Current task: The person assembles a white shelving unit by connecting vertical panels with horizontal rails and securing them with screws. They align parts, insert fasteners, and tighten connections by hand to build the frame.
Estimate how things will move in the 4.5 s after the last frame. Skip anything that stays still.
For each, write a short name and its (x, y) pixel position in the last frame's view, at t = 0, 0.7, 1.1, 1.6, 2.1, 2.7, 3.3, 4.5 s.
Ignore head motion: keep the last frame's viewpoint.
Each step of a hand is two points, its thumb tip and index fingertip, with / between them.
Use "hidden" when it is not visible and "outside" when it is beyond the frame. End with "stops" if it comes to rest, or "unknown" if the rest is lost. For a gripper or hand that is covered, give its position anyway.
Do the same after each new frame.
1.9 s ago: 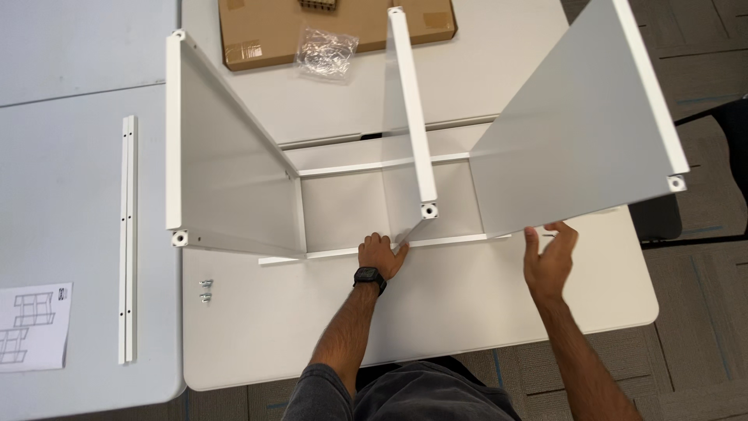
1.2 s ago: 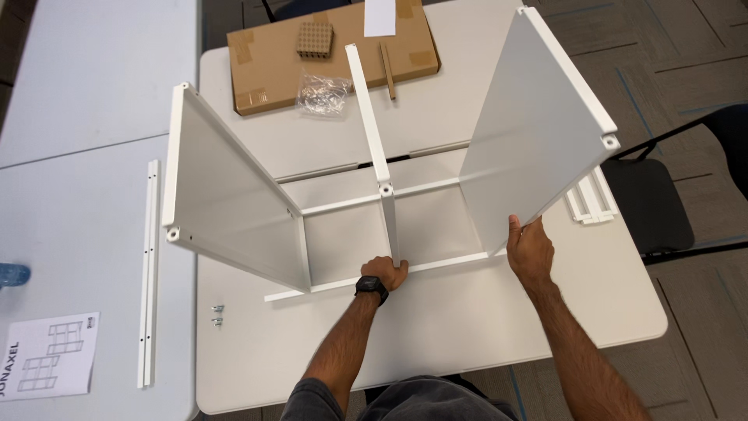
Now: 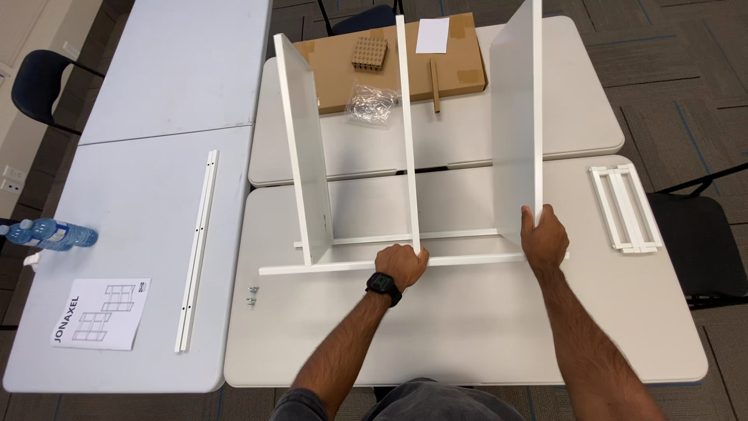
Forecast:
small metal Allen key: hidden hidden hidden hidden hidden (536, 279) (543, 268) (546, 265)
left hand: (423, 250)/(409, 266) (426, 242)/(412, 261) (426, 240)/(412, 264) (424, 245)/(412, 272) (439, 260)/(415, 262) stops
right hand: (526, 208)/(535, 220) (527, 203)/(538, 216) (526, 205)/(538, 210) (593, 233)/(587, 211) (575, 280)/(581, 276) (546, 269)/(545, 270) (551, 264)/(551, 268) (549, 263)/(532, 263)

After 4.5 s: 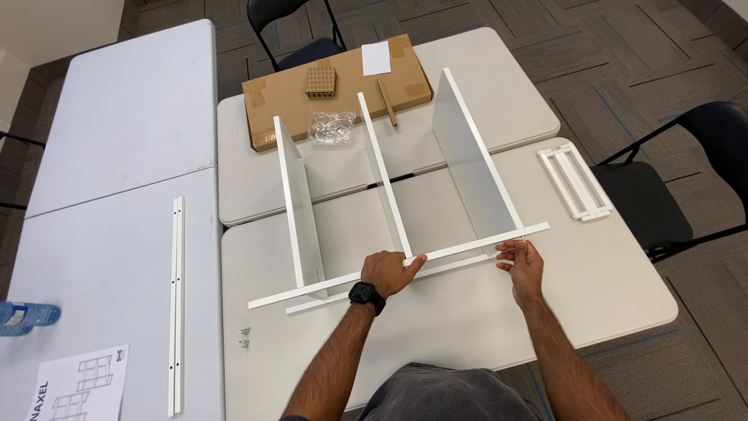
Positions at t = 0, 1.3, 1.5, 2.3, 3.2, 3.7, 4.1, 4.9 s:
right hand: (524, 239)/(510, 243) (530, 245)/(529, 238) (528, 244)/(531, 237) (515, 241)/(519, 241) (521, 242)/(521, 243) (528, 240)/(532, 236) stops

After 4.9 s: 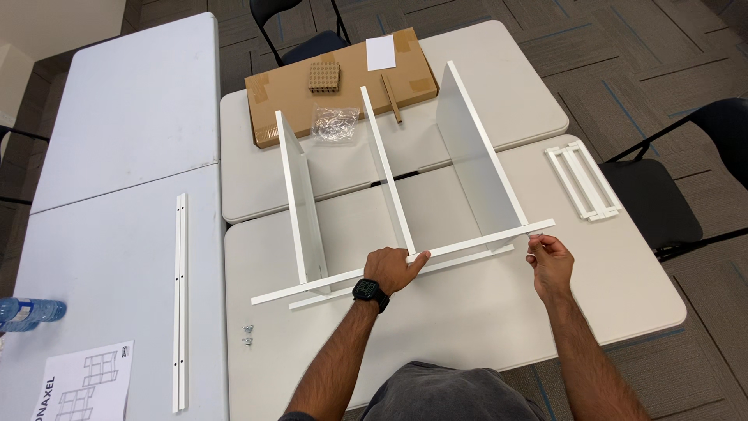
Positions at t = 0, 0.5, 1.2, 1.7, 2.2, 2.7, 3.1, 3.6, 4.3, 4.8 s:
white shelving unit frame: (393, 196) (392, 196) (393, 198) (393, 197) (393, 196) (393, 197) (395, 197) (390, 199) (395, 218) (396, 212)
small silver screw: hidden hidden hidden hidden hidden hidden hidden hidden (568, 84) (552, 66)
left hand: (427, 254)/(404, 271) (427, 254)/(404, 271) (427, 255)/(404, 271) (427, 254)/(404, 272) (428, 253)/(404, 270) (432, 259)/(404, 272) (422, 264)/(405, 269) (411, 245)/(394, 249) (396, 145)/(361, 149) (392, 116)/(357, 123)
right hand: (532, 235)/(537, 237) (523, 239)/(530, 236) (532, 238)/(529, 237) (546, 233)/(549, 231) (524, 239)/(531, 236) (515, 242)/(516, 238) (531, 250)/(530, 243) (529, 237)/(529, 232) (554, 189)/(574, 202) (565, 162)/(583, 171)

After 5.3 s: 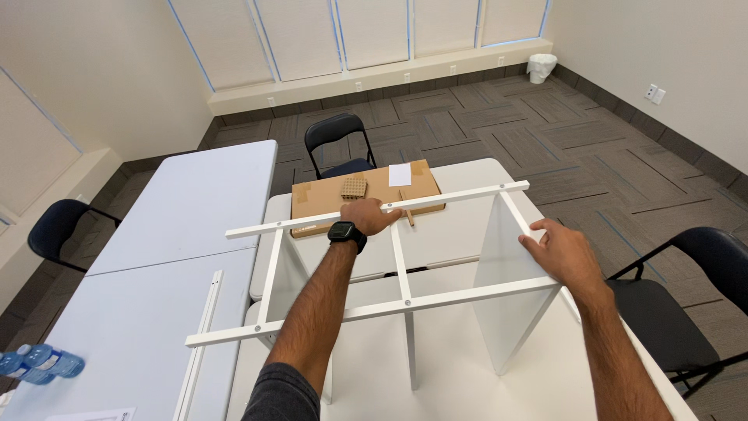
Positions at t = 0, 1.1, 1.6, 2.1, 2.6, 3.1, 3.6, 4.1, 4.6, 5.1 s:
small metal Allen key: hidden hidden hidden (505, 180) (508, 174) (502, 176) (496, 172) (489, 168) (496, 172) (503, 175)
left hand: (404, 211)/(382, 209) (408, 210)/(386, 207) (403, 211)/(384, 210) (398, 211)/(381, 208) (396, 209)/(380, 206) (396, 209)/(381, 207) (396, 209)/(381, 207) (397, 209)/(380, 208) (396, 210)/(380, 209) (405, 206)/(388, 182)
right hand: (523, 239)/(535, 230) (506, 174)/(506, 176) (499, 175)/(503, 181) (498, 175)/(498, 177) (498, 172)/(498, 173) (502, 171)/(513, 158) (502, 172)/(521, 151) (494, 177)/(496, 159) (490, 179)/(483, 173) (506, 175)/(502, 172)

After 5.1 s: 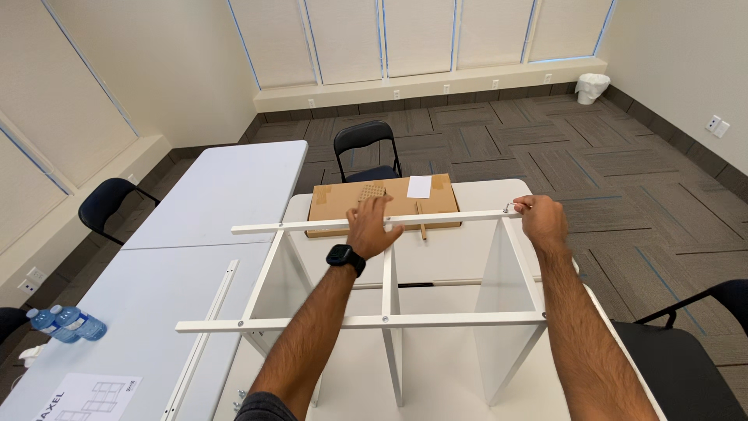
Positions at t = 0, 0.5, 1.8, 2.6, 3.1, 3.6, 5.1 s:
small metal Allen key: (513, 206) (501, 212) (514, 207) (493, 210) (503, 211) (506, 208) (511, 202)
left hand: (405, 227)/(392, 201) (504, 215)/(505, 209) (517, 235)/(505, 208) (516, 237)/(502, 214) (515, 233)/(502, 212) (503, 210)/(505, 208) (497, 199)/(493, 202)
right hand: (517, 206)/(513, 202) (511, 196)/(516, 188) (527, 201)/(529, 195) (493, 198)/(491, 200) (505, 209)/(503, 204) (512, 204)/(504, 202) (518, 201)/(513, 199)

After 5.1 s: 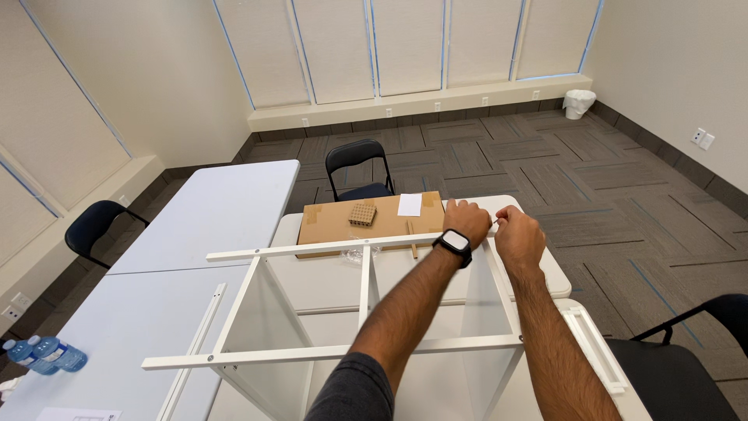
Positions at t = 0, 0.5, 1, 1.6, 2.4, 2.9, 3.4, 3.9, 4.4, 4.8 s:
small metal Allen key: (496, 222) (477, 219) (391, 277) (455, 307) (608, 361) (572, 411) outside outside (597, 351) hidden
small silver screw: hidden (433, 224) (373, 296) (432, 325) (599, 361) (569, 408) outside outside outside outside
left hand: (482, 218)/(479, 221) (434, 212)/(430, 217) (383, 283)/(377, 278) (459, 342)/(444, 307) (492, 347)/(459, 343) (558, 352)/(539, 333) (555, 346)/(539, 339) (553, 346)/(538, 339) (550, 354)/(534, 321) (423, 315)/(404, 285)
right hand: (502, 221)/(497, 219) (480, 217)/(473, 215) (397, 283)/(383, 274) (441, 307)/(437, 302) (597, 354)/(596, 353) (567, 408)/(567, 406) outside outside (605, 362)/(599, 346) (494, 263)/(495, 258)

